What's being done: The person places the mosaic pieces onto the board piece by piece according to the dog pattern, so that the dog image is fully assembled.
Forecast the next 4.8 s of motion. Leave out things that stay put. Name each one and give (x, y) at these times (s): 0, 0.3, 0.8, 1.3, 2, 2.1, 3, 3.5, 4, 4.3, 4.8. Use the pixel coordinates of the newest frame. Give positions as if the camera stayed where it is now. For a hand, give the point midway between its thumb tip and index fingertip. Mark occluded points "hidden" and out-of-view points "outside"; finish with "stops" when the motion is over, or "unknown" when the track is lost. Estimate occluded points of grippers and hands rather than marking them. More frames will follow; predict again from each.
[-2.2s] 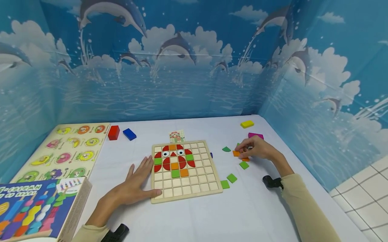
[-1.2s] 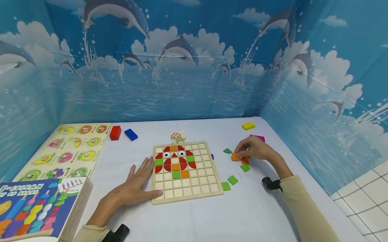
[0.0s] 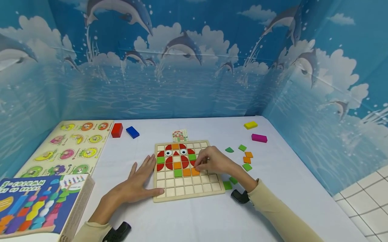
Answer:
light green square tile: (227, 185) (227, 185) (227, 185) (227, 185) (227, 183) (227, 181) (226, 170) stops
light green square tile: (233, 180) (233, 180) (233, 180) (233, 180) (233, 180) (234, 178) (236, 167) stops
dark green quarter-circle tile: (229, 150) (229, 150) (229, 150) (229, 150) (229, 150) (229, 150) (229, 149) (229, 151) (208, 164) (202, 169) (202, 170)
right hand: (201, 169) (200, 169) (220, 155) (228, 165) (233, 185) (233, 182) (236, 149) (236, 150) (212, 160) (207, 167) (210, 168)

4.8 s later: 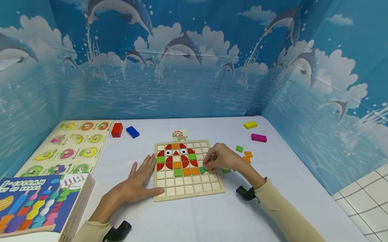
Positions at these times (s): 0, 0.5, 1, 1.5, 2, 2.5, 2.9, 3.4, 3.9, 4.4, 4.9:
small blue semicircle tile: (216, 155) (216, 155) (216, 155) (216, 155) (216, 155) (216, 155) (216, 155) (216, 155) (217, 155) (218, 158) (211, 170)
right hand: (210, 168) (209, 170) (210, 170) (208, 173) (210, 170) (209, 170) (208, 170) (223, 152) (222, 157) (225, 156) (218, 166)

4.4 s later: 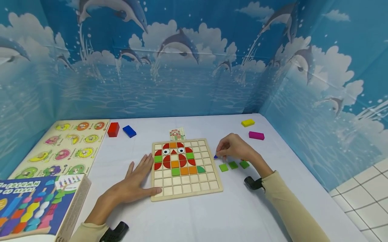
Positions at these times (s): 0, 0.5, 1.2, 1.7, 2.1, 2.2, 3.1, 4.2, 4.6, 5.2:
light green square tile: (223, 167) (223, 167) (223, 167) (223, 167) (223, 167) (223, 167) (222, 167) (176, 180) stops
small blue semicircle tile: (216, 157) (209, 169) stops
right hand: (223, 155) (216, 165) (214, 167) (217, 163) (230, 164) (231, 165) (231, 167) (184, 179) (184, 180) (207, 161)

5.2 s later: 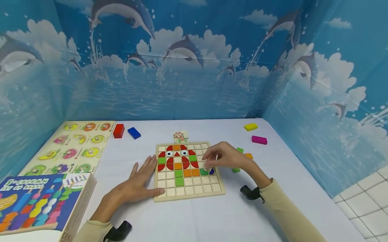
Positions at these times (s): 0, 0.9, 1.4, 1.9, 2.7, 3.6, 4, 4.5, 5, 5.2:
orange square tile: (249, 156) (249, 156) (248, 156) (249, 156) (191, 175) (188, 180) stops
right hand: (210, 164) (255, 155) (256, 156) (256, 156) (199, 173) (195, 180) (202, 174) (228, 163) (248, 158) (252, 159)

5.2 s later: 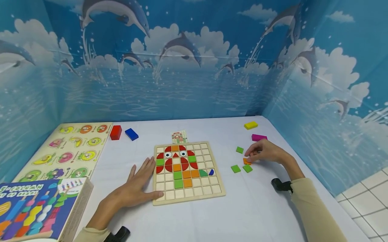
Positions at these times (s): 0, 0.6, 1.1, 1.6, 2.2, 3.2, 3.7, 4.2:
orange square tile: (247, 161) (246, 161) (246, 161) (235, 158) (198, 178) (197, 181) stops
right hand: (252, 159) (252, 160) (252, 161) (242, 159) (204, 175) (205, 177) (231, 150) (247, 151)

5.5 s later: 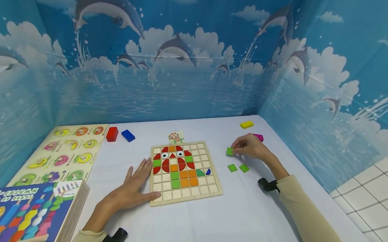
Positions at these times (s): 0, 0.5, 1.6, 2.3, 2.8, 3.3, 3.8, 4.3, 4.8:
light green square tile: (232, 168) (232, 168) (232, 168) (232, 168) (232, 168) (231, 166) (231, 167) (210, 172) (183, 191)
light green square tile: (230, 152) (207, 168) (202, 180) (202, 180) (202, 180) (202, 180) (202, 180) (202, 180) hidden
right hand: (238, 151) (215, 166) (208, 179) (217, 168) (238, 166) (238, 167) (237, 167) (216, 169) (189, 187)

